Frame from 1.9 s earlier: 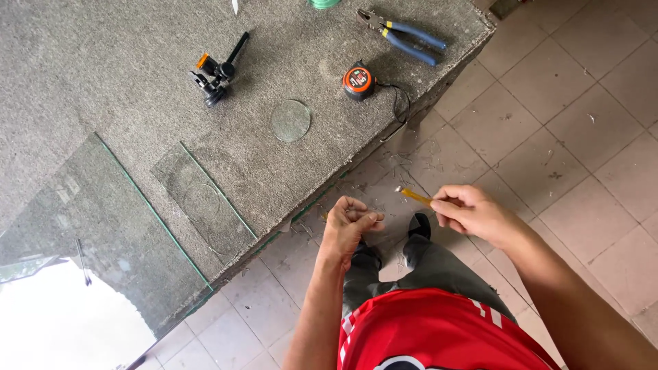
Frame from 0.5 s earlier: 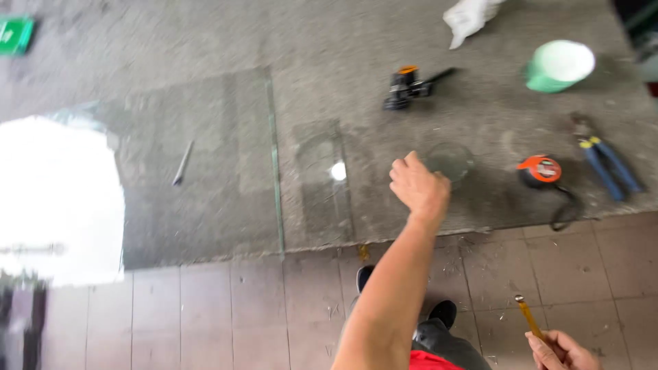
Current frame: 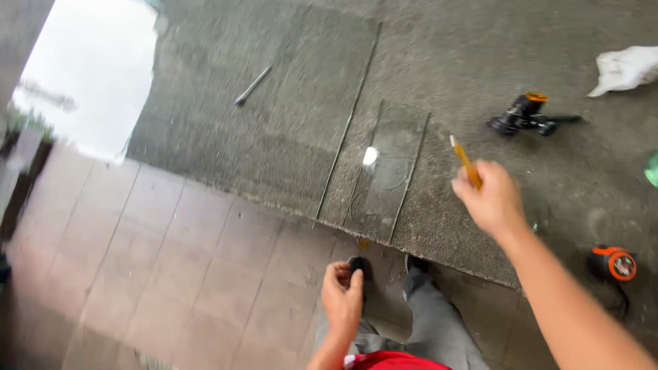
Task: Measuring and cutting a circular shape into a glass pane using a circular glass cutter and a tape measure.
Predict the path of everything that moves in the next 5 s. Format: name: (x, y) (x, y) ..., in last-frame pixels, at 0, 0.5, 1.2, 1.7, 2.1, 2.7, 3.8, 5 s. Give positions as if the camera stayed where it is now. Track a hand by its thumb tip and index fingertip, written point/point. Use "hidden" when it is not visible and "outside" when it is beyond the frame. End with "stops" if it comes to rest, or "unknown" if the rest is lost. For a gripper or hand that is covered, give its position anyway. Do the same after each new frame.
yellow-handled glass cutter: (466, 163) (405, 116) (426, 202) (423, 200) (415, 219) (423, 222) (407, 207) (475, 241)
scored clear glass piece: (387, 172) (383, 178) (382, 186) (380, 187) (378, 189) (377, 193) (366, 212) (400, 194)
left hand: (359, 271)/(352, 267) (363, 232)/(355, 240) (364, 233)/(363, 237) (363, 232)/(362, 237) (364, 233)/(363, 238) (363, 234)/(363, 239) (366, 243)/(366, 245) (420, 262)/(414, 256)
right hand: (458, 183)/(465, 188) (409, 137)/(417, 119) (402, 210)/(401, 207) (396, 210)/(397, 209) (389, 220)/(397, 221) (397, 224)/(409, 225) (383, 210)/(379, 209) (448, 250)/(445, 256)

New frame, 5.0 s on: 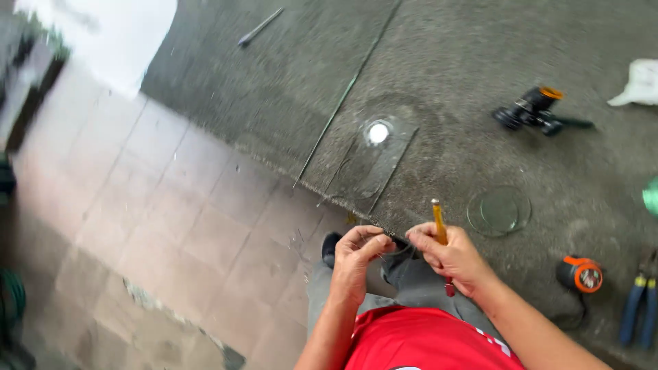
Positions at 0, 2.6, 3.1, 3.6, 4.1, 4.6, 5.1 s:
yellow-handled glass cutter: (441, 228) hidden (398, 105) (416, 131) (414, 183) (405, 192) (419, 202)
scored clear glass piece: (372, 166) (372, 166) (367, 172) (353, 189) (345, 191) (337, 189) (334, 194)
clear glass disc: (396, 245) hidden (495, 212) stops

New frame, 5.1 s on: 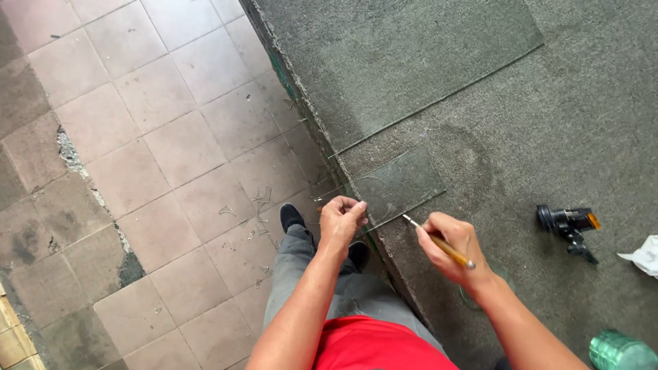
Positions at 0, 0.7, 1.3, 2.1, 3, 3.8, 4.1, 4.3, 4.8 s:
yellow-handled glass cutter: (441, 244) (412, 197) (422, 205) (527, 270) (468, 329) (444, 316) (446, 327) (456, 366) outside
scored clear glass piece: (389, 191) (370, 194) (371, 194) (413, 209) (431, 220) (415, 214) (399, 190) (403, 194) (403, 194)
clear glass disc: hidden hidden hidden hidden hidden hidden hidden (426, 241) (389, 307)
left hand: (364, 205)/(361, 207) (361, 210)/(359, 212) (360, 211)/(359, 209) (401, 238)/(401, 233) (424, 241)/(431, 227) (427, 244)/(445, 212) (433, 241)/(441, 217) (427, 249)/(425, 243) (393, 307)/(391, 301)
right hand: (420, 228)/(428, 237) (388, 183)/(397, 190) (405, 194)/(405, 198) (523, 242)/(496, 250) (461, 302)/(464, 306) (443, 289)/(446, 300) (438, 304)/(442, 305) (444, 352)/(430, 348) outside

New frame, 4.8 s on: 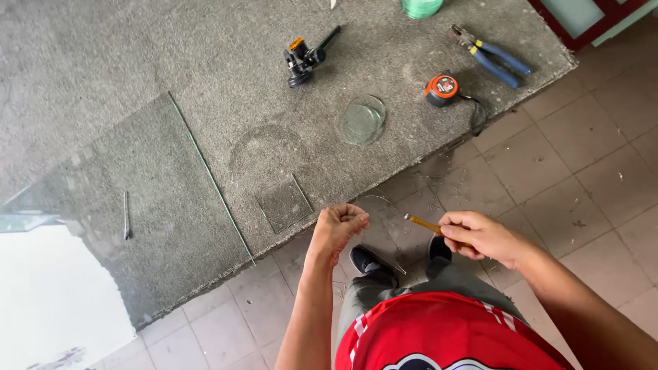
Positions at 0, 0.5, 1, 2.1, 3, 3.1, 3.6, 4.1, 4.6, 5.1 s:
yellow-handled glass cutter: (429, 225) (486, 218) (527, 214) hidden (333, 147) (328, 146) (316, 141) (304, 141) (305, 155) (303, 159)
clear glass disc: (372, 219) (420, 215) (459, 208) (365, 120) stops
left hand: (371, 217)/(368, 217) (420, 215)/(412, 213) (458, 218)/(442, 211) (335, 170)/(322, 164) (293, 220)/(273, 228) (290, 217)/(269, 224) (283, 212)/(268, 220) (329, 233)/(324, 239) (322, 231)/(319, 237) (315, 228)/(312, 233)
right hand: (443, 230)/(440, 241) (503, 227)/(500, 236) (543, 225)/(540, 241) unknown

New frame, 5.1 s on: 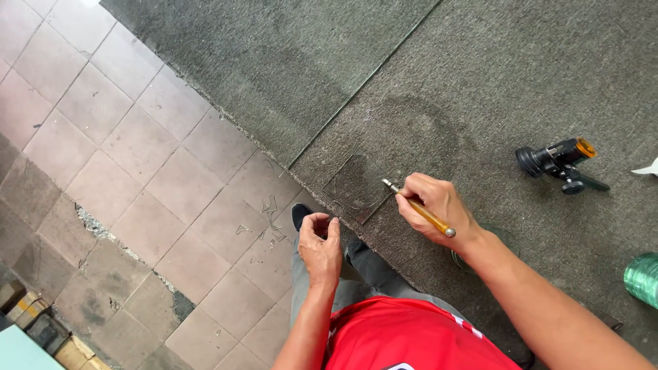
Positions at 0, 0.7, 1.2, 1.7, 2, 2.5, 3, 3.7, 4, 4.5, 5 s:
yellow-handled glass cutter: (422, 210) (395, 170) (392, 175) (389, 161) (374, 192) (378, 283) (347, 343) outside outside outside outside
scored clear glass piece: (359, 187) (359, 187) (359, 187) (359, 187) (345, 206) (331, 258) (339, 298) (350, 365) outside (370, 355) (383, 348)
left hand: (334, 221)/(328, 218) (330, 229)/(322, 228) (326, 221)/(322, 219) (326, 215)/(314, 212) (329, 212)/(326, 215) (323, 239)/(316, 238) (333, 281)/(324, 277) (346, 363)/(338, 351) outside/(342, 361) (365, 350)/(356, 343) (375, 349)/(365, 341)
right hand: (397, 194)/(409, 201) (373, 163)/(379, 165) (370, 168)/(379, 173) (399, 175)/(383, 166) (368, 202)/(371, 190) (390, 297)/(378, 288) (342, 361)/(336, 350) outside outside outside outside

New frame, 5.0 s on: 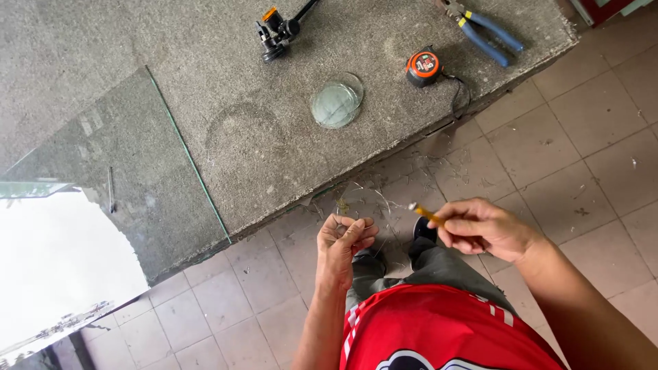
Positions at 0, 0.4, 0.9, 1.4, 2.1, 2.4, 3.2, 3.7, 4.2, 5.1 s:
yellow-handled glass cutter: (430, 216) (426, 201) (410, 189) (413, 191) (421, 215) (416, 223) (439, 212) (425, 186) (384, 196) (359, 16)
scored clear glass piece: (364, 211) (362, 208) (368, 217) (359, 212) (365, 202) (361, 212) (374, 213) (375, 211) (354, 220) (333, 103)
left hand: (361, 218)/(354, 224) (361, 218)/(355, 222) (369, 233)/(364, 225) (359, 214)/(355, 208) (364, 214)/(361, 212) (362, 215)/(359, 214) (373, 217)/(367, 215) (374, 214)/(369, 217) (342, 214)/(348, 214) (315, 106)/(309, 103)
right hand: (440, 224)/(431, 230) (428, 215)/(422, 219) (398, 214)/(404, 217) (422, 202)/(423, 222) (433, 227)/(442, 252) (426, 224)/(436, 247) (430, 217)/(433, 235) (424, 196)/(407, 204) (371, 216)/(379, 221) (373, 50)/(359, 35)

